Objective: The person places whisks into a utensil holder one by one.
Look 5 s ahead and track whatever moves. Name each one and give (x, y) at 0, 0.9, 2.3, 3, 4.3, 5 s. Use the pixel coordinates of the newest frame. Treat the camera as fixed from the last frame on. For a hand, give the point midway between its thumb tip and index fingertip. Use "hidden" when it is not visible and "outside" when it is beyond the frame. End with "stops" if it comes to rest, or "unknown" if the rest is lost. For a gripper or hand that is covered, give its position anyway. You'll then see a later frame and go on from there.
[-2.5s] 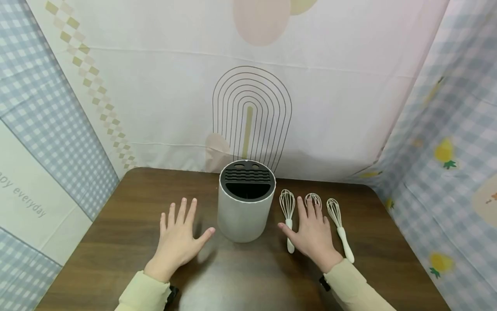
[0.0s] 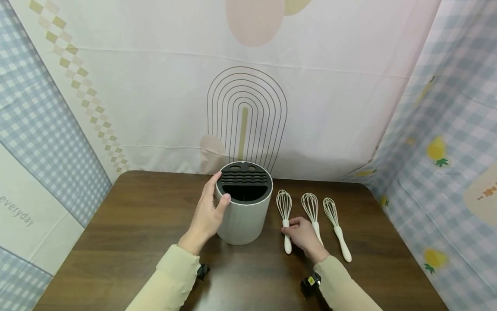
white whisk: (286, 220) (290, 205) (290, 167) (279, 163) (241, 184) (234, 194)
right hand: (287, 226) (290, 213) (284, 176) (273, 170) (248, 185) (259, 183)

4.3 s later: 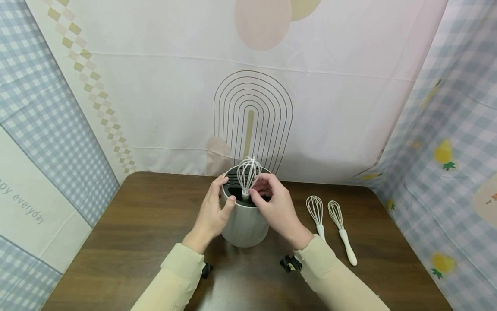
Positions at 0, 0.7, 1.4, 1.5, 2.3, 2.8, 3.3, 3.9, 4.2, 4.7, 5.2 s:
white whisk: (247, 185) (240, 195) stops
white whisk: (319, 224) (319, 224) (319, 224) (319, 224) (319, 224) (319, 225) (319, 224) (319, 213) (314, 204) (308, 188) (303, 177)
right hand: (254, 186) (265, 184) (306, 201) (313, 206) (323, 225) (322, 229) (321, 232) (320, 219) (315, 210) (307, 195) (302, 186)

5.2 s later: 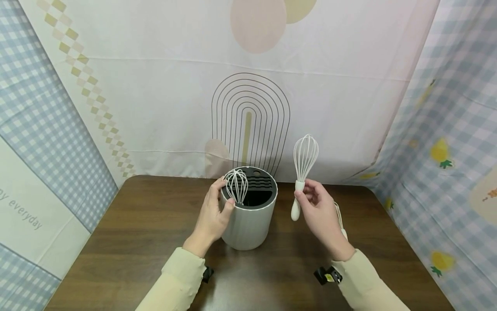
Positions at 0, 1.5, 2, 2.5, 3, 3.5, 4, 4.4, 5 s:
white whisk: (301, 178) (277, 173) (267, 178) (259, 183) (254, 194) (253, 199) stops
right hand: (300, 187) (273, 182) (264, 188) (260, 193) (258, 196) (259, 193) (272, 190) (287, 195) (321, 210)

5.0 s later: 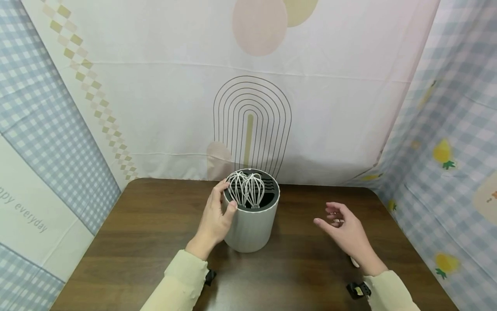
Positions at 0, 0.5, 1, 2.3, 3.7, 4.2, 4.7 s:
slim white whisk: (343, 232) (343, 232) (344, 231) (339, 222) (315, 201) (307, 191) (304, 176)
right hand: (323, 211) (346, 224) (347, 229) (340, 227) (315, 208) (306, 198) (301, 185)

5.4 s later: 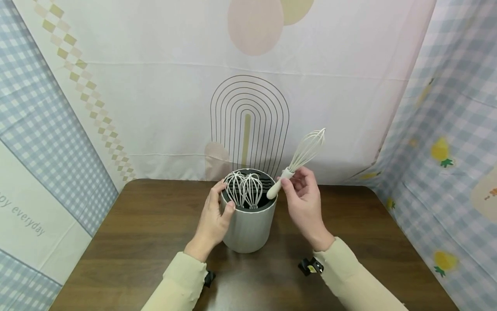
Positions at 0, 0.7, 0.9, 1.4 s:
slim white whisk: (294, 167) (278, 175) (277, 177) (266, 189)
right hand: (289, 175) (277, 180) (277, 180) (273, 183)

